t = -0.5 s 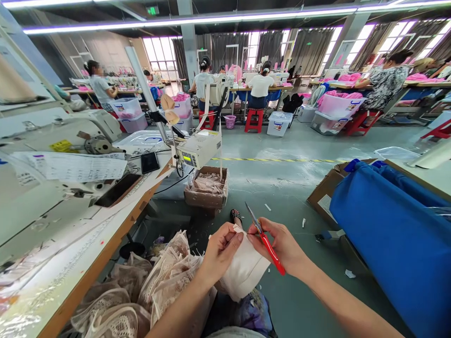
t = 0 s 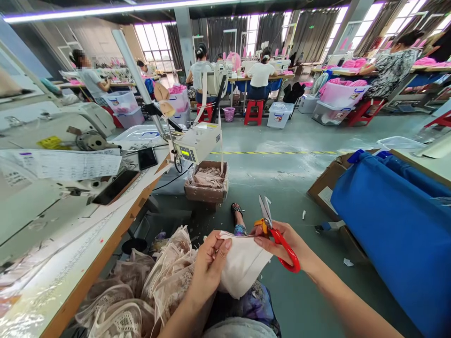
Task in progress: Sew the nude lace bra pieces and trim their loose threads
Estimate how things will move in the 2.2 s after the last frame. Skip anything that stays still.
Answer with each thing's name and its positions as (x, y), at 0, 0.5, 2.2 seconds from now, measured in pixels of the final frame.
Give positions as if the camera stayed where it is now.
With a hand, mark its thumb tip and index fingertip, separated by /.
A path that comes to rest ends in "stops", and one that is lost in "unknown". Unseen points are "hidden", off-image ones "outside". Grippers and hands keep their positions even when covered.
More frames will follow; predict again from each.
red-handled scissors: (276, 234) (272, 249) hidden
nude bra cup piece: (242, 264) (239, 258) (225, 255)
left hand: (230, 239)/(231, 244) (226, 243)/(228, 247) (223, 234)/(224, 243)

